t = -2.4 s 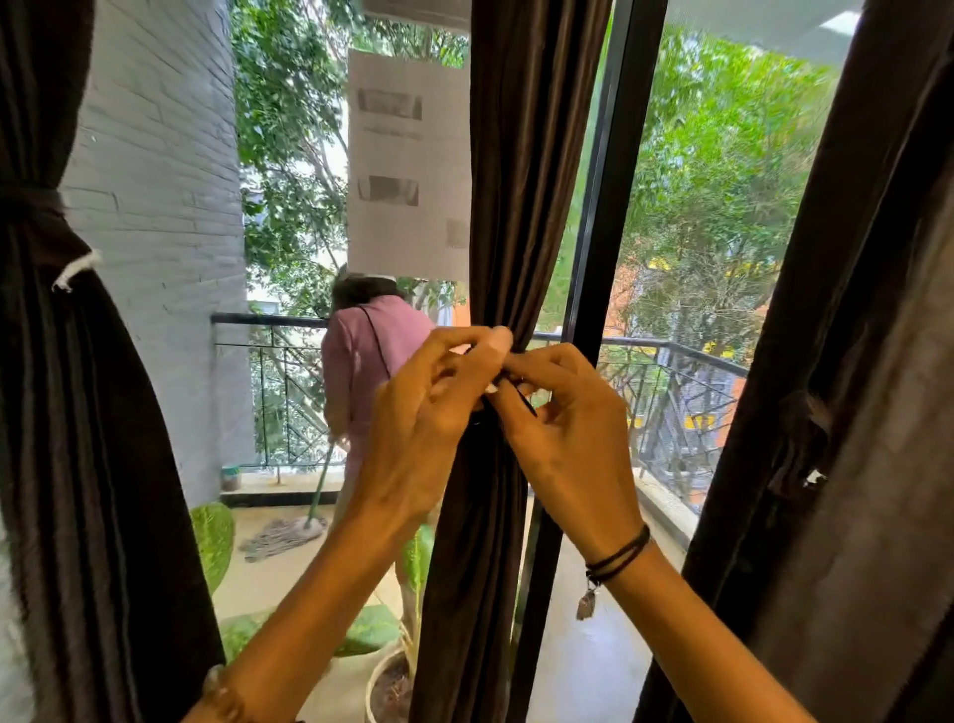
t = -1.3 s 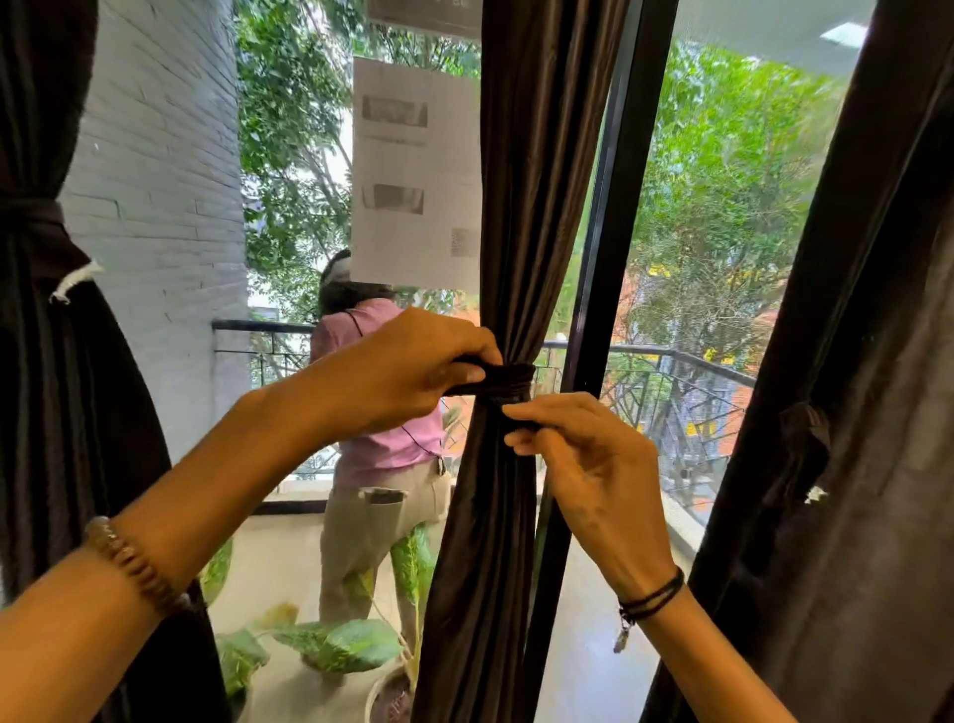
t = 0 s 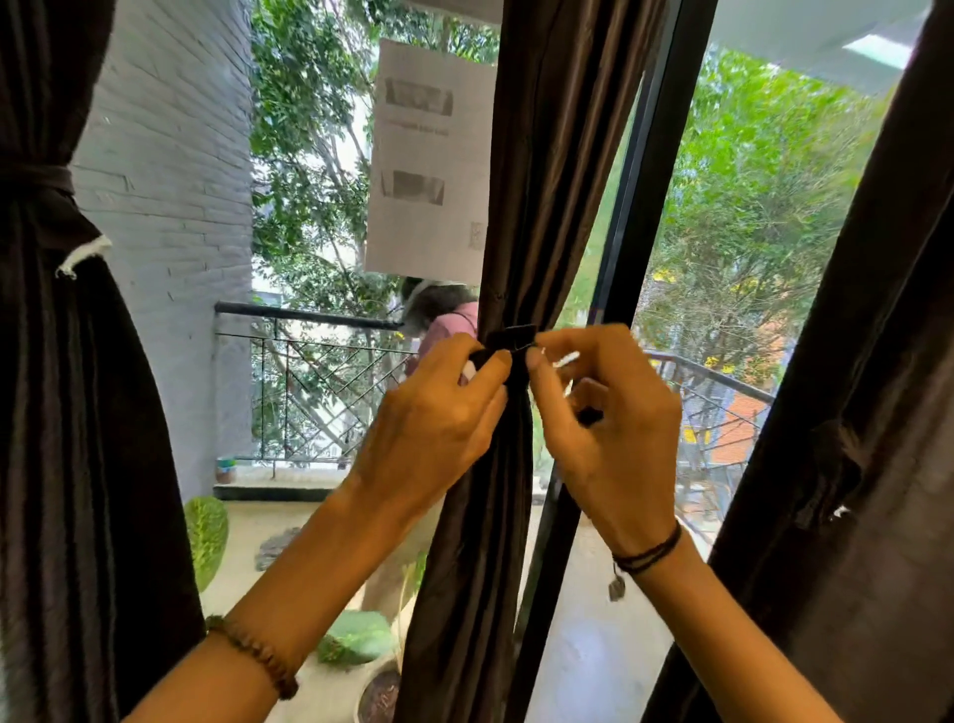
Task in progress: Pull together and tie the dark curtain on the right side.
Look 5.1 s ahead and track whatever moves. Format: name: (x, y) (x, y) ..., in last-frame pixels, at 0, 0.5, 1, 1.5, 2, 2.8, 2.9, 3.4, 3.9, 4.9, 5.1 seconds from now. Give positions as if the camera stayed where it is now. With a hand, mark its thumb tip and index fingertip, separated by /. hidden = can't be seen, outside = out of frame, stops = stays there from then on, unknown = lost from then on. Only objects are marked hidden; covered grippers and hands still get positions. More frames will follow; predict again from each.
dark brown pleated curtain: (510, 335) (522, 332) (516, 359) (529, 370) (558, 355) outside stops
shiny dark brown curtain: (872, 462) (872, 462) (872, 462) (872, 462) (872, 462) (872, 462) (872, 462) outside outside outside outside
left hand: (496, 378)/(501, 351) (544, 382)/(498, 397) (499, 367)/(495, 355) (493, 339)/(486, 355) (549, 365)/(535, 309) outside outside outside outside outside outside
right hand: (541, 357)/(542, 348) (495, 429)/(504, 412) (509, 403)/(507, 431) (559, 417)/(587, 463) (609, 414)/(604, 427) outside outside outside outside outside outside

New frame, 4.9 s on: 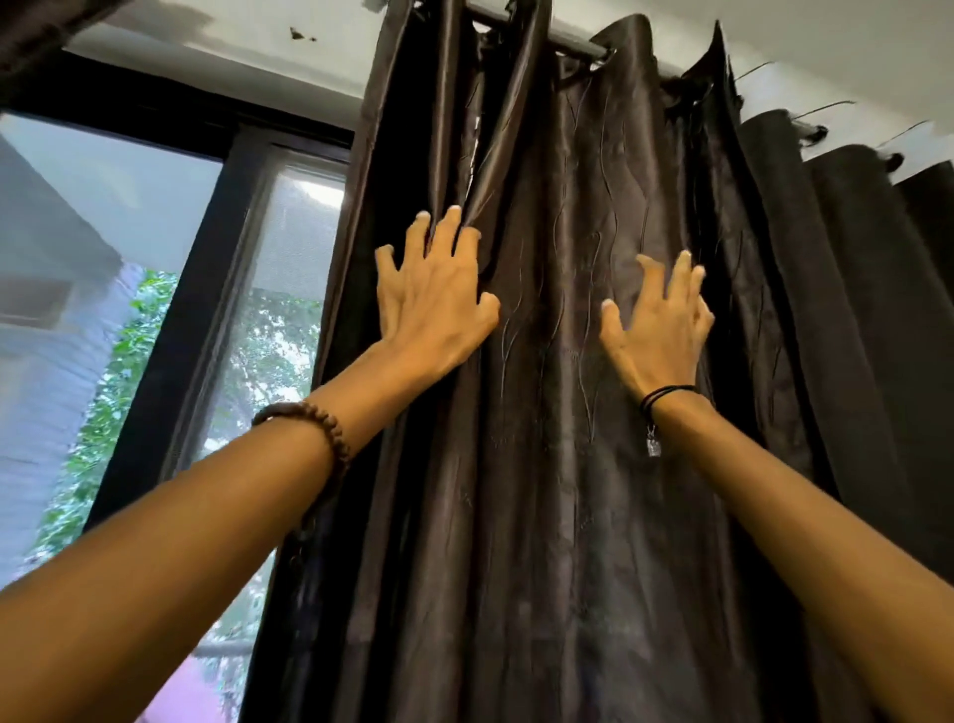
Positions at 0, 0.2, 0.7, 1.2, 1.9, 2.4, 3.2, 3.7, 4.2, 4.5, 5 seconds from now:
shiny dark brown curtain: (537, 388) (549, 382) (541, 360) (536, 353) (566, 357) (497, 325) (390, 308) (382, 405) (356, 592) (329, 682) outside
left hand: (485, 297)/(470, 238) (486, 294)/(483, 231) (491, 284)/(480, 218) (515, 282)/(491, 232) (559, 286)/(518, 228) (491, 203)/(467, 162) (337, 221)/(359, 169) (336, 379)/(326, 327) (312, 613)/(307, 601) outside outside
right hand: (612, 304)/(644, 262) (646, 310)/(656, 264) (592, 273)/(617, 254) (546, 204)/(526, 219) (669, 282)/(664, 273) (581, 243)/(570, 229) (429, 168)/(412, 116) (401, 326)/(408, 265) (392, 534)/(423, 451) (385, 703)/(356, 634) outside

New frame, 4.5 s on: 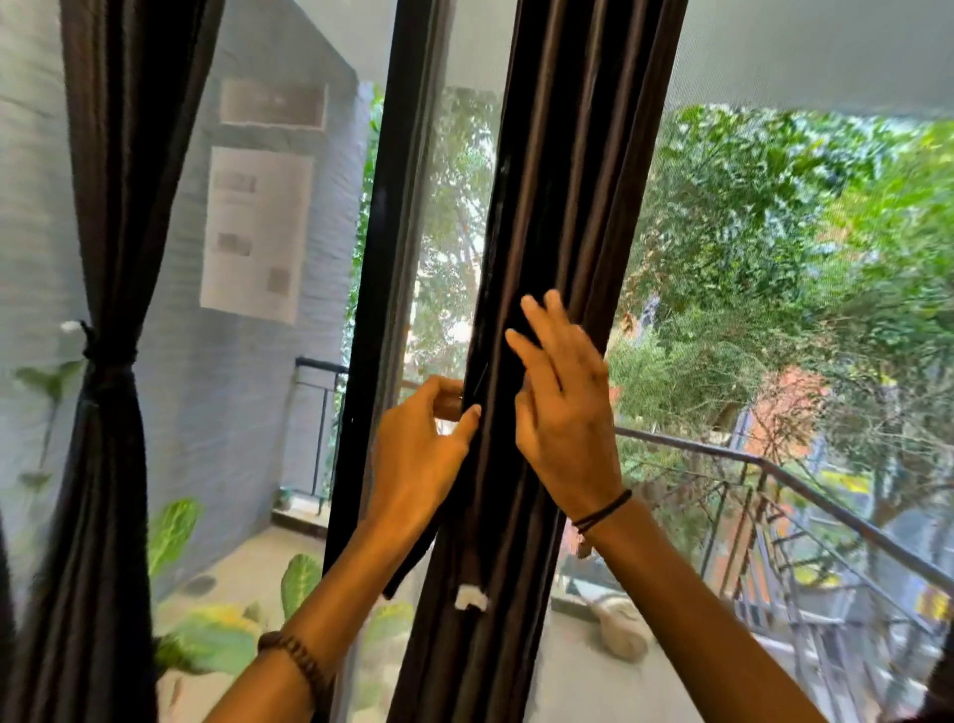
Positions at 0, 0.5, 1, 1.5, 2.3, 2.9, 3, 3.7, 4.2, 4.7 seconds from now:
shiny dark brown curtain: (507, 373) (528, 450) (521, 482) (482, 481) (462, 536) (453, 550) (446, 553) (447, 552) (436, 552) (461, 556)
left hand: (480, 405)/(470, 392) (434, 504)/(414, 447) (407, 531)/(390, 522) (393, 498)/(389, 499) (378, 587)/(394, 566) (367, 593)/(397, 561) (365, 589)/(395, 573) (370, 561)/(392, 577) (378, 572)/(390, 528) (390, 594)/(402, 541)
right hand: (539, 381)/(520, 331) (454, 506)/(512, 459) (457, 531)/(482, 504) (429, 518)/(468, 489) (418, 581)/(431, 534) (375, 610)/(400, 531) (361, 615)/(396, 532) (465, 554)/(509, 532) (427, 584)/(457, 527) (396, 593)/(427, 529)

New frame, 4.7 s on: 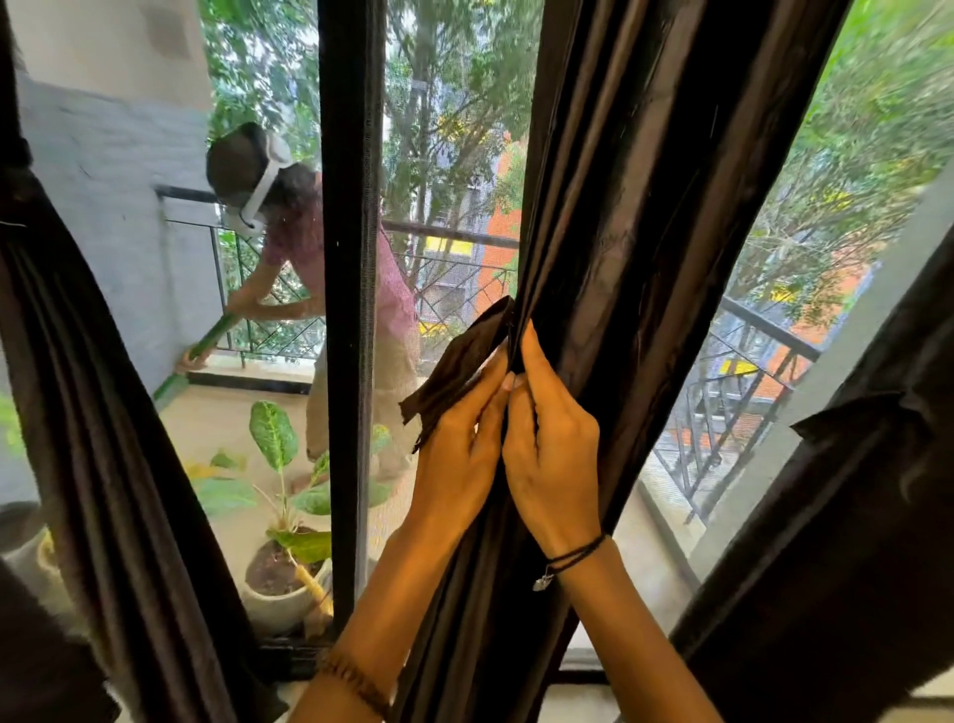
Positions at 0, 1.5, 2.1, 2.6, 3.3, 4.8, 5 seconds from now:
shiny dark brown curtain: (581, 343) (572, 328) (597, 329) (608, 327) (603, 327) (571, 300) (557, 302)
left hand: (507, 388)/(511, 340) (515, 337)/(508, 383) (511, 347)/(519, 370) (551, 347)/(564, 375) (507, 324)/(489, 373) (611, 335)/(608, 347) (597, 347)/(595, 359)
right hand: (519, 385)/(535, 324) (574, 355)/(579, 322) (557, 387)/(576, 338) (521, 400)/(559, 331) (655, 341)/(743, 298) (550, 363)/(526, 365) (581, 355)/(563, 398)

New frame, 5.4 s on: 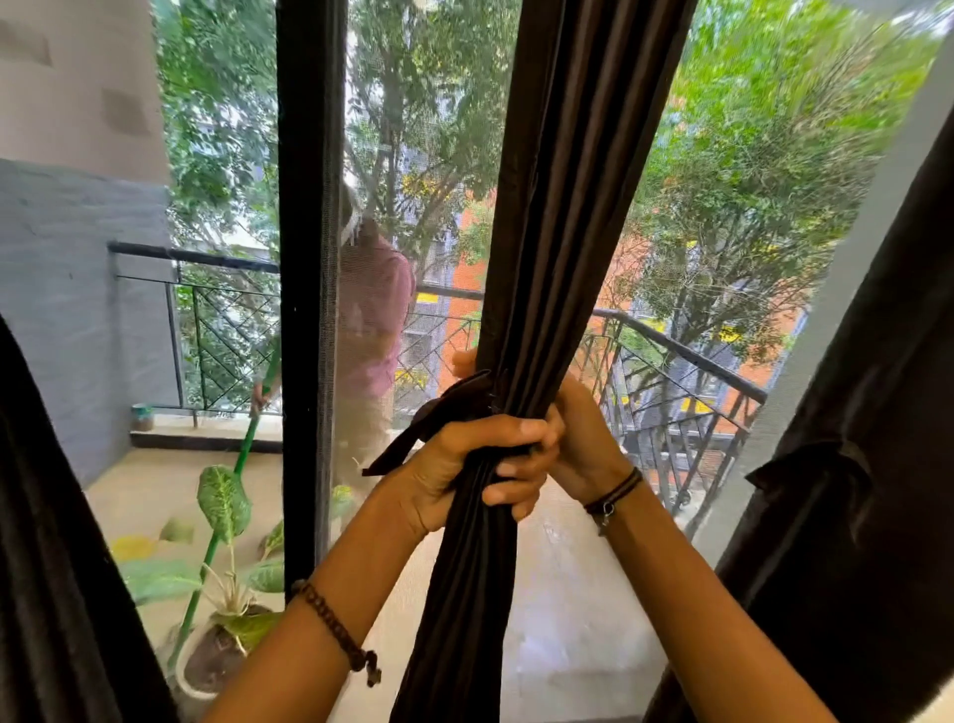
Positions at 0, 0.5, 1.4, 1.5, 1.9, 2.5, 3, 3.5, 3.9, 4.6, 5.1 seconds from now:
shiny dark brown curtain: (519, 380) (510, 377) (508, 376) (505, 378) (505, 363) (522, 354) (514, 352) (495, 358) (503, 349) (500, 341) (492, 336)
left hand: (558, 433)/(559, 445) (545, 436)/(537, 461) (527, 402)/(492, 331) (508, 404)/(477, 335) (477, 434)/(483, 388) (540, 379)/(514, 373) (511, 367)/(509, 346) (412, 368)/(503, 348) (505, 395)/(500, 381) (483, 371)/(478, 328) (490, 366)/(491, 334)
right hand: (521, 361)/(476, 388) (488, 396)/(457, 394) (552, 427)/(572, 435) (537, 423)/(547, 426) (521, 389)/(516, 385) (536, 388)/(527, 383) (523, 415)/(526, 381) (560, 389)/(544, 373) (540, 330)/(514, 313) (507, 324)/(516, 325) (528, 368)/(523, 353)

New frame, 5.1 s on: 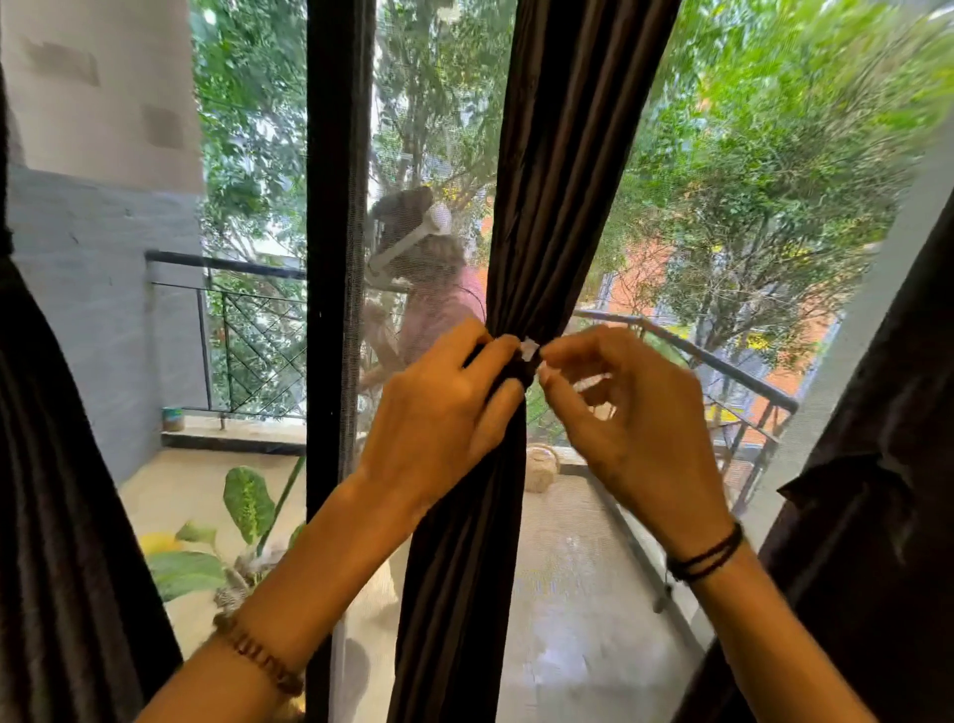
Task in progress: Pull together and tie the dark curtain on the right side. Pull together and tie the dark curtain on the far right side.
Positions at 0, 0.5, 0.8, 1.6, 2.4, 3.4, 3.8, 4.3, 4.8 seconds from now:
shiny dark brown curtain: (514, 343) (515, 355) (522, 365) (559, 359) (665, 298) hidden hidden hidden hidden
dark curtain with white top: (879, 499) (879, 499) (879, 499) (879, 499) (879, 499) outside outside outside outside
left hand: (512, 373)/(513, 341) (543, 360)/(506, 383) (506, 367)/(505, 359) (565, 368)/(544, 405) outside outside outside outside outside
right hand: (550, 375)/(546, 360) (497, 407)/(517, 385) (528, 394)/(528, 393) (618, 422)/(615, 423) outside outside outside outside outside

